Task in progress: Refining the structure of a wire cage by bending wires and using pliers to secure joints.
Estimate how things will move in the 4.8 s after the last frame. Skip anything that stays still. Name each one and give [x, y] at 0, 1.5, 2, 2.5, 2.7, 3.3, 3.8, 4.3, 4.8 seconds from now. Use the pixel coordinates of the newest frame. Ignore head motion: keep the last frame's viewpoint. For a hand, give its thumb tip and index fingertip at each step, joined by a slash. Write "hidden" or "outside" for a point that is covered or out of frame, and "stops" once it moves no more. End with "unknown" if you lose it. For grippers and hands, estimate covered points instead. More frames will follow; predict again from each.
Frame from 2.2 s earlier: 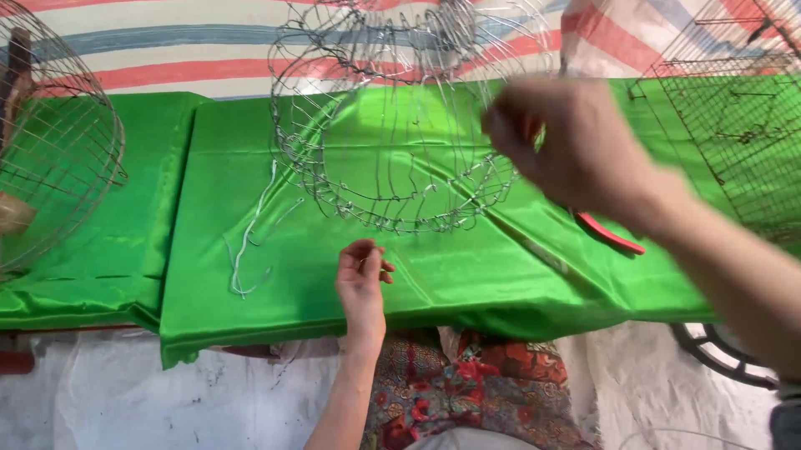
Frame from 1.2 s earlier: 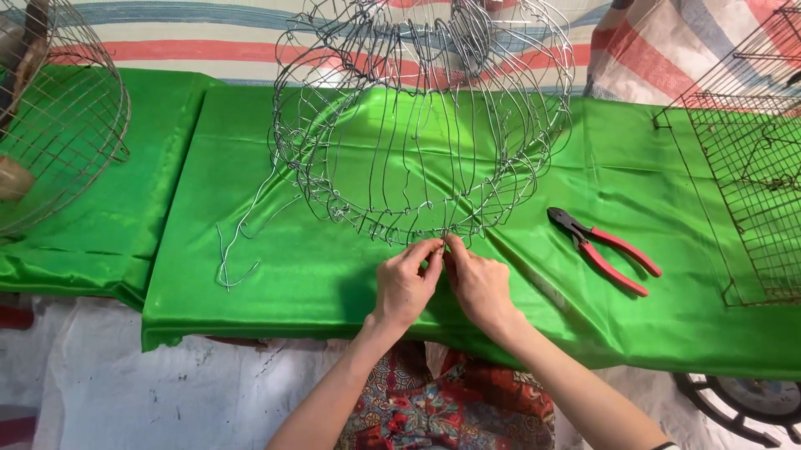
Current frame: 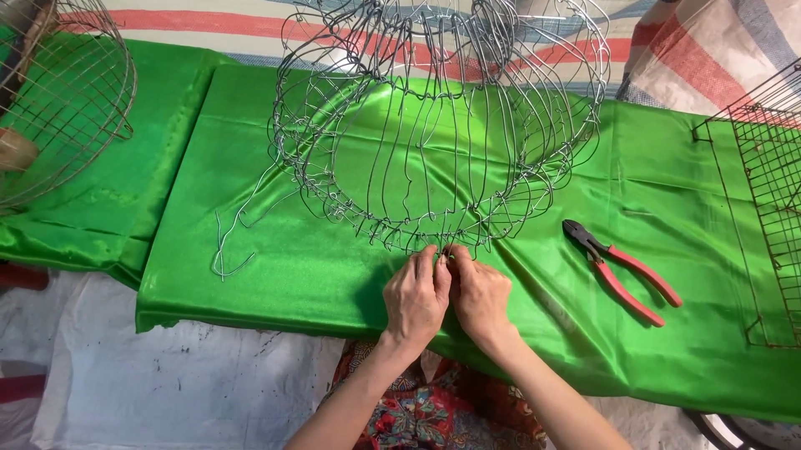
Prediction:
left hand: [443, 260]/[437, 249] [437, 255]/[434, 252] [444, 259]/[435, 251] [438, 258]/[435, 250] [435, 257]/[435, 251] [432, 254]/[439, 250] [412, 273]/[411, 262] [403, 266]/[407, 250] [406, 259]/[417, 249]
right hand: [450, 262]/[447, 251] [452, 261]/[445, 254] [448, 261]/[444, 252] [450, 261]/[445, 253] [448, 261]/[445, 253] [446, 259]/[445, 250] [446, 271]/[451, 247] [420, 306]/[440, 265] [410, 303]/[440, 257]

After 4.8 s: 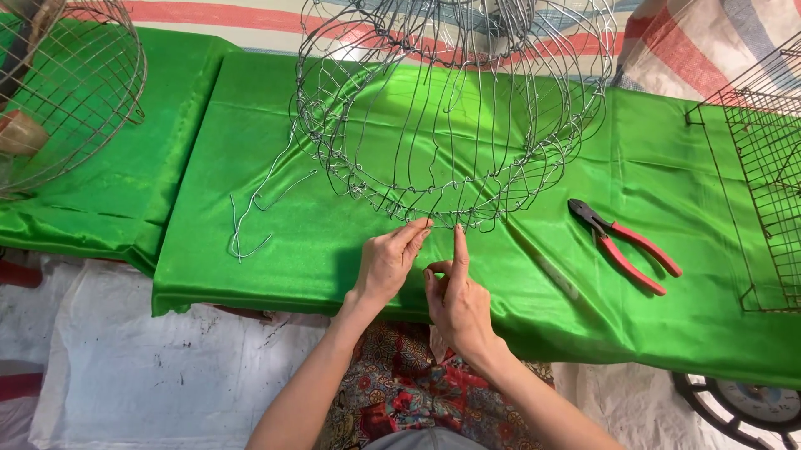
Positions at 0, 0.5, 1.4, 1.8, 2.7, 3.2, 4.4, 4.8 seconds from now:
left hand: [426, 233]/[436, 223] [419, 231]/[434, 221] [412, 235]/[425, 223] [371, 228]/[371, 214] [372, 188]/[371, 167] [361, 182]/[368, 168] [359, 212]/[360, 207] [364, 215]/[365, 210]
right hand: [431, 274]/[461, 229] [433, 269]/[438, 229] [430, 238]/[430, 227] [423, 237]/[426, 226] [423, 232]/[422, 225] [424, 232]/[424, 227] stops

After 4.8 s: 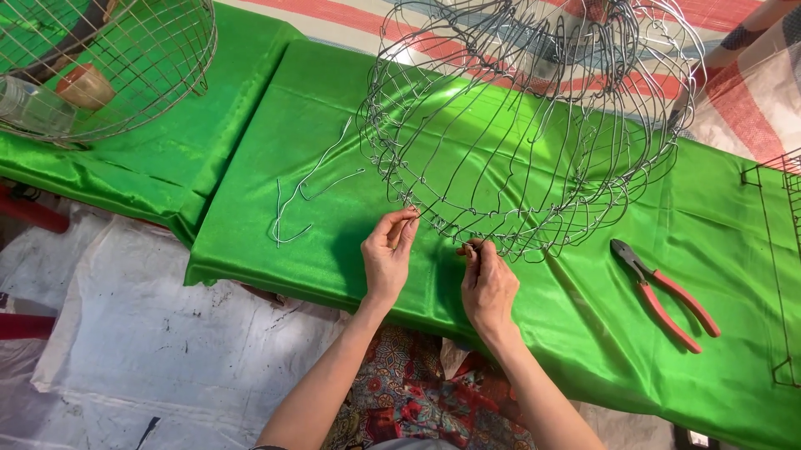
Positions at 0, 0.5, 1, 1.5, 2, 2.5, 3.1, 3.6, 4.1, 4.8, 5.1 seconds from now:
silver round wire cage frame: [531, 120] [533, 117] [534, 119] [531, 119] [534, 119] [522, 111] [527, 111] [526, 108] [558, 108] [589, 109] [581, 108]
left hand: [415, 221]/[416, 216] [430, 237]/[426, 233] [449, 240]/[437, 216] [441, 235]/[440, 215] [441, 233]/[441, 213] [441, 236]/[446, 216] [447, 236]/[451, 214] [445, 241]/[447, 215] [453, 253]/[450, 243] [575, 219]/[602, 207] [597, 218]/[593, 204]
right hand: [469, 248]/[467, 248] [469, 249]/[470, 239] [451, 250]/[468, 237] [454, 248]/[461, 238] [457, 250]/[460, 235] [456, 250]/[458, 234] [463, 251]/[468, 229] [621, 271]/[620, 248] [617, 215]/[627, 212] [620, 210]/[643, 194] [620, 204]/[631, 196]

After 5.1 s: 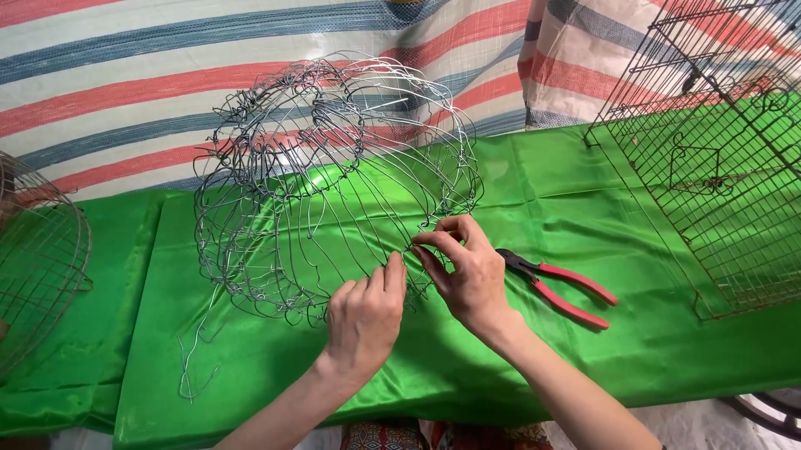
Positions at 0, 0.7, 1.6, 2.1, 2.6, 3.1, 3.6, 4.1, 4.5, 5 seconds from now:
left hand: [404, 267]/[395, 257] [406, 262]/[395, 276] [406, 263]/[397, 275] [414, 260]/[401, 247] [406, 257]/[402, 250] [410, 251]/[405, 251] stops
right hand: [417, 247]/[418, 238] [423, 238]/[422, 238] [425, 237]/[424, 234] [424, 238]/[433, 235] [425, 251]/[432, 241] [423, 246]/[433, 221] [425, 246]/[428, 214] [424, 247]/[430, 215] [430, 249]/[443, 227] [451, 222]/[441, 224]

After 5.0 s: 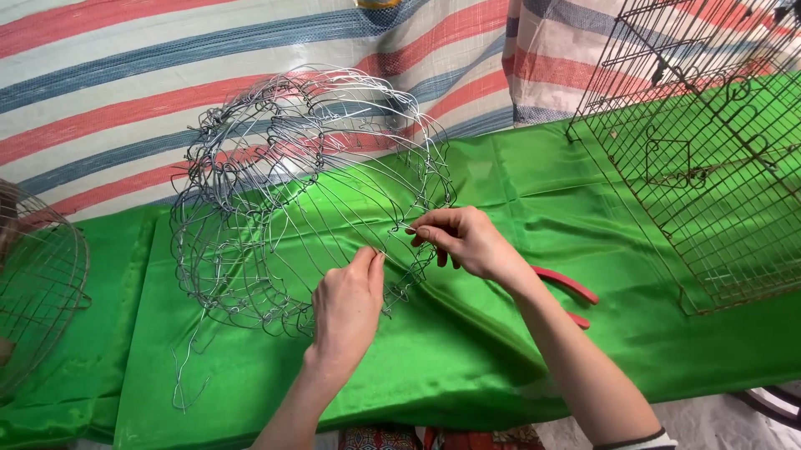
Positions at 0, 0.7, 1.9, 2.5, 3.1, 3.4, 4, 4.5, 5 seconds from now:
silver round wire cage frame: [313, 200] [315, 197] [254, 264] [244, 265] [241, 259] stops
left hand: [374, 259]/[376, 260] [382, 259]/[380, 262] [273, 360]/[284, 346] [284, 362]/[289, 339] [283, 348]/[301, 343] [285, 347]/[302, 341] [286, 346]/[302, 342] [295, 348]/[297, 344] [296, 348]/[300, 346]
right hand: [418, 229]/[410, 231] [409, 230]/[397, 233] [338, 349]/[317, 331] [335, 340]/[334, 334] [329, 340]/[337, 334] [336, 332]/[335, 325] [340, 319]/[337, 312] [340, 329]/[336, 311] [344, 324]/[338, 306]

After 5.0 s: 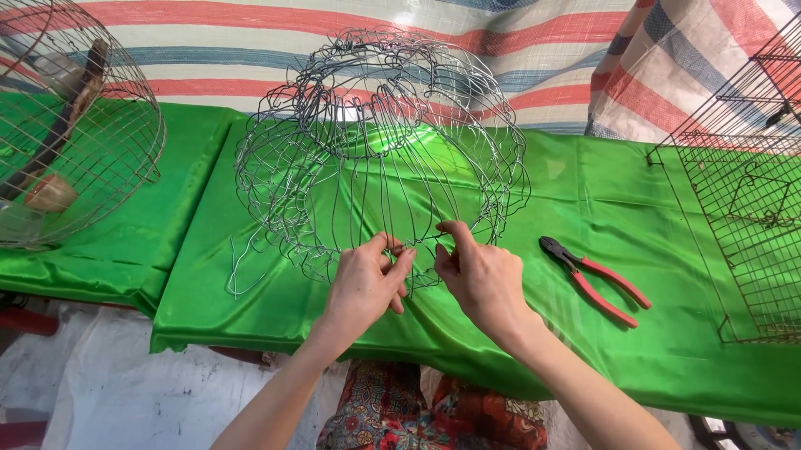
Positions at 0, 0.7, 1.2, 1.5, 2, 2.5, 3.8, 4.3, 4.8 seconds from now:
silver round wire cage frame: [383, 160] [384, 155] [386, 156] [388, 158] [388, 153] [378, 140] [374, 159] stops
left hand: [412, 255]/[407, 257] [411, 253]/[407, 257] [413, 252]/[407, 262] [414, 253]/[409, 263] [415, 246]/[408, 257] [387, 225]/[378, 235] [399, 272]/[384, 257] [437, 243]/[433, 236] [444, 241]/[447, 248]
right hand: [446, 251]/[445, 234] [445, 246]/[464, 207] [467, 239]/[472, 220] [472, 237]/[476, 211] [474, 218]/[499, 192] [460, 199]/[482, 167] [450, 231]/[451, 225] [453, 233]/[452, 215] [462, 231]/[462, 204]

